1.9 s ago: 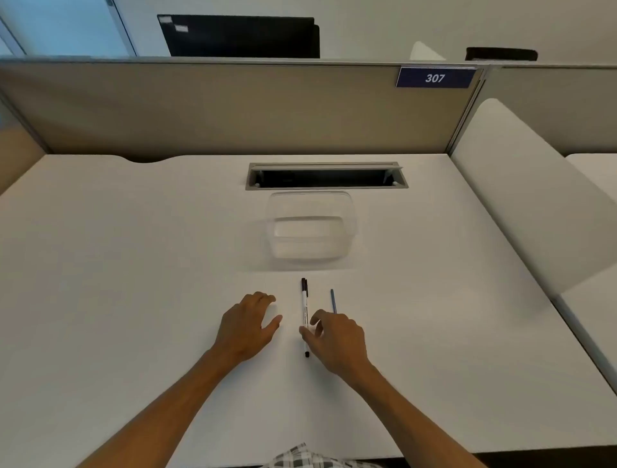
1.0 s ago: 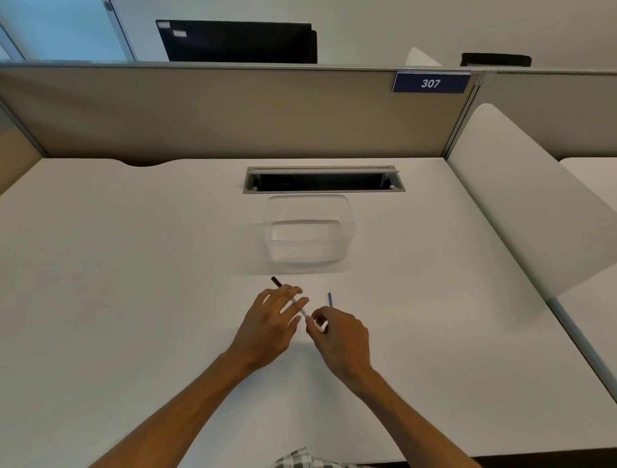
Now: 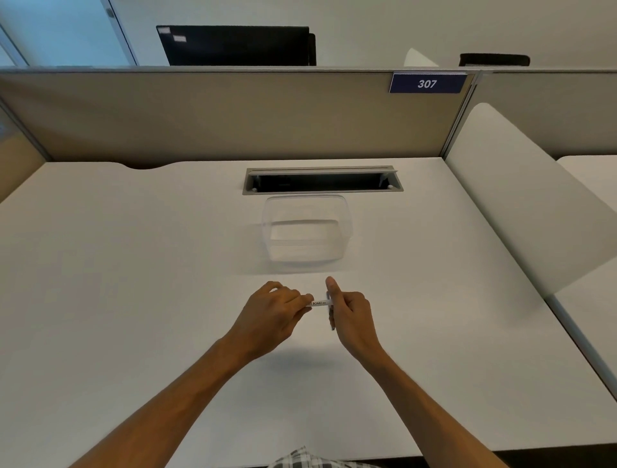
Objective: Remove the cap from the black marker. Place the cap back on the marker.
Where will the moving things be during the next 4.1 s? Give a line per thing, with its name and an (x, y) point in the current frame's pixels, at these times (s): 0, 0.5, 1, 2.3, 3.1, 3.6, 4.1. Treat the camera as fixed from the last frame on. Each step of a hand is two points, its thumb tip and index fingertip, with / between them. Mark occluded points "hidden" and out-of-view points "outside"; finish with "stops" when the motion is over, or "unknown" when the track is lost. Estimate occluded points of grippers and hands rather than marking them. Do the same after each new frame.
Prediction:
white marker with black cap: (291, 305) (288, 303) (292, 290) (290, 277) (288, 277) (283, 271) (283, 273)
left hand: (305, 311)/(308, 299) (310, 308)/(306, 297) (302, 290)/(307, 292) (300, 280)/(302, 273) (304, 278)/(305, 273) (304, 271)/(305, 271) (304, 277)/(304, 267)
right hand: (329, 278)/(332, 319) (332, 273)/(332, 308) (323, 259)/(331, 297) (324, 255)/(329, 292) (325, 249)/(323, 280) (328, 251)/(330, 285) (323, 257)/(322, 274)

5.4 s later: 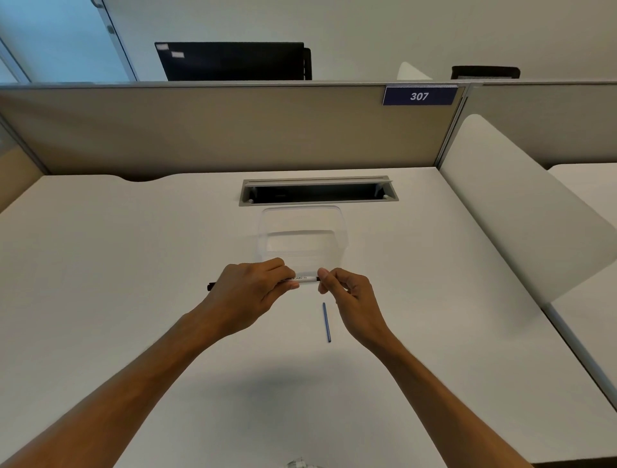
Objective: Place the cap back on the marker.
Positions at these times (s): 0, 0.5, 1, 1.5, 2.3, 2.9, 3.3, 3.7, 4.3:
right hand: (321, 269)/(318, 291) (317, 276)/(314, 281) (318, 278)/(318, 278) (322, 274)/(320, 280) (320, 276)/(319, 276) (318, 271)/(314, 280) (318, 268)/(310, 286) (313, 280)/(311, 282) (320, 269)/(316, 281)

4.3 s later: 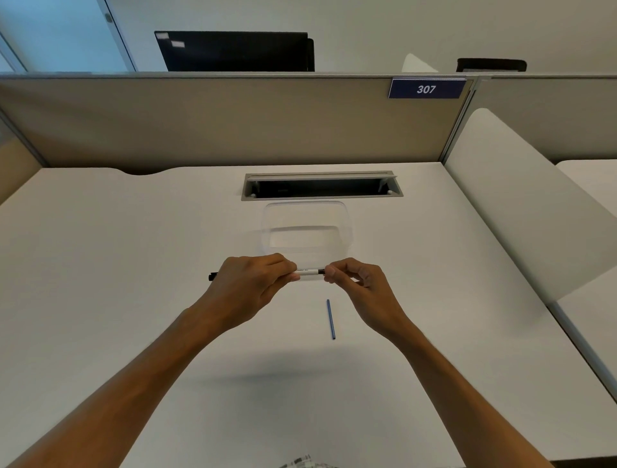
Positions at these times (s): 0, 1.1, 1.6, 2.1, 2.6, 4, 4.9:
white marker with black cap: (268, 274) (270, 274) (270, 274) (271, 275) (268, 271) (273, 273) (283, 277)
left hand: (295, 277)/(293, 273) (294, 280)/(295, 273) (296, 280)/(296, 274) (297, 278)/(295, 273) (295, 275)/(293, 271) (302, 277)/(319, 254) (294, 276)/(319, 260)
right hand: (327, 266)/(323, 279) (324, 272)/(323, 271) (325, 269)/(321, 274) (323, 264)/(319, 274) (322, 270)/(320, 269) (321, 249)/(327, 287) (318, 249)/(325, 284)

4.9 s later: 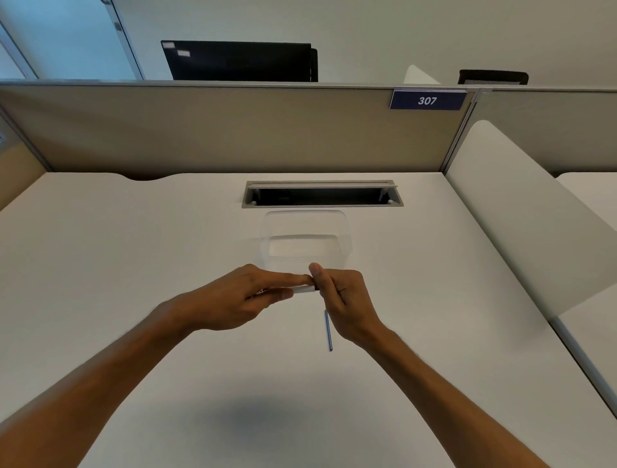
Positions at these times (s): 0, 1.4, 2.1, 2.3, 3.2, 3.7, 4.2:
white marker with black cap: (280, 289) (257, 276) (254, 281) (250, 283) (242, 289) (240, 293) (244, 297)
small black end cap: hidden (318, 276) (315, 283) (313, 285) (297, 324) (295, 326) (295, 330)
left hand: (291, 288)/(316, 272) (280, 285)/(279, 280) (277, 289)/(275, 286) (278, 289)/(271, 287) (262, 294)/(261, 290) (262, 298)/(262, 294) (266, 299)/(267, 295)
right hand: (315, 261)/(322, 296) (325, 272)/(322, 280) (324, 284)/(323, 285) (324, 291)/(323, 286) (299, 331)/(303, 330) (291, 336)/(300, 336) (297, 326)/(304, 323)

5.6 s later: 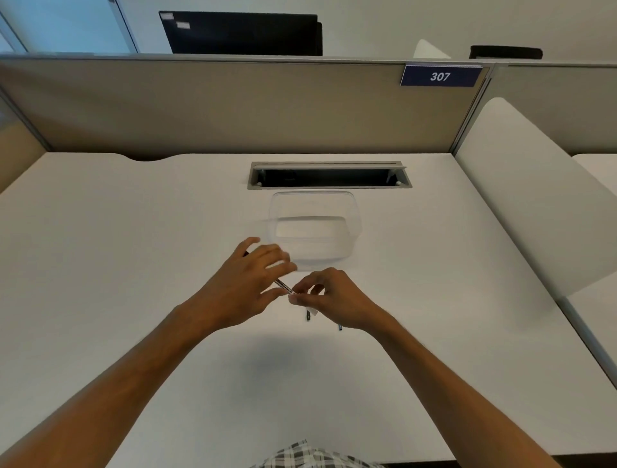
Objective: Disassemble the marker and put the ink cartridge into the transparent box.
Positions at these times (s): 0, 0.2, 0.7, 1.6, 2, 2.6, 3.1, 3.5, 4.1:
white marker with black cap: (276, 280) (288, 281) (302, 272) (281, 276) (278, 282) (292, 252) (288, 247) (280, 279) (251, 291)
left hand: (285, 289)/(294, 265) (277, 283)/(278, 255) (234, 317)/(226, 292) (231, 324)/(228, 297) (231, 325)/(227, 297) (231, 325)/(228, 298) (234, 318)/(228, 298) (261, 292)/(256, 267) (249, 294)/(247, 290)
right hand: (289, 296)/(290, 298) (290, 296)/(289, 298) (287, 291)/(289, 290) (276, 287)/(279, 283) (275, 290)/(278, 286) (283, 270)/(286, 268) (296, 264)/(296, 268) (288, 280)/(288, 283) (319, 274)/(315, 269)

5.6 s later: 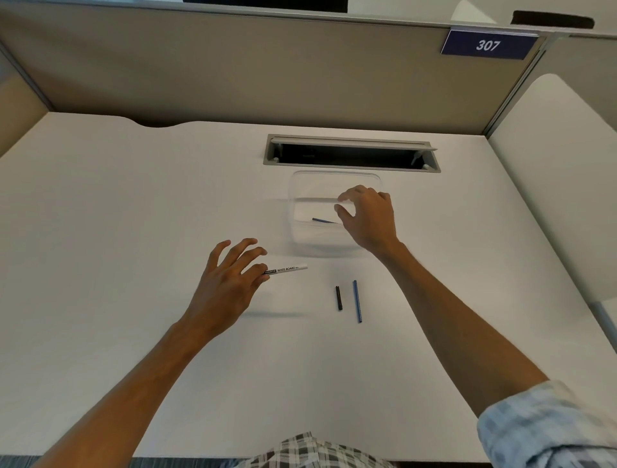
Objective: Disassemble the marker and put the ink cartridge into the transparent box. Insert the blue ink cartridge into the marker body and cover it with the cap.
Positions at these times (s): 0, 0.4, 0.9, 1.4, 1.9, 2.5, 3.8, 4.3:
white marker with black cap: (266, 272) (271, 278) (279, 288) (282, 290) (286, 290) (293, 292) (292, 279) (289, 285)
blue ink cartridge: (358, 301) (358, 301) (358, 298) (363, 282) (357, 289) (351, 291) hidden hidden
left hand: (263, 277)/(260, 273) (268, 281)/(265, 279) (277, 292)/(273, 289) (282, 293)/(277, 290) (284, 293)/(281, 289) (289, 297)/(285, 293) (286, 284)/(290, 278) (289, 286)/(295, 289)
right hand: (341, 205)/(342, 200) (363, 256)/(364, 251) (360, 303)/(365, 305) (370, 288)/(365, 284) (366, 292)/(361, 289) (353, 288)/(354, 280) (340, 300)/(347, 295) (344, 298)/(345, 300)

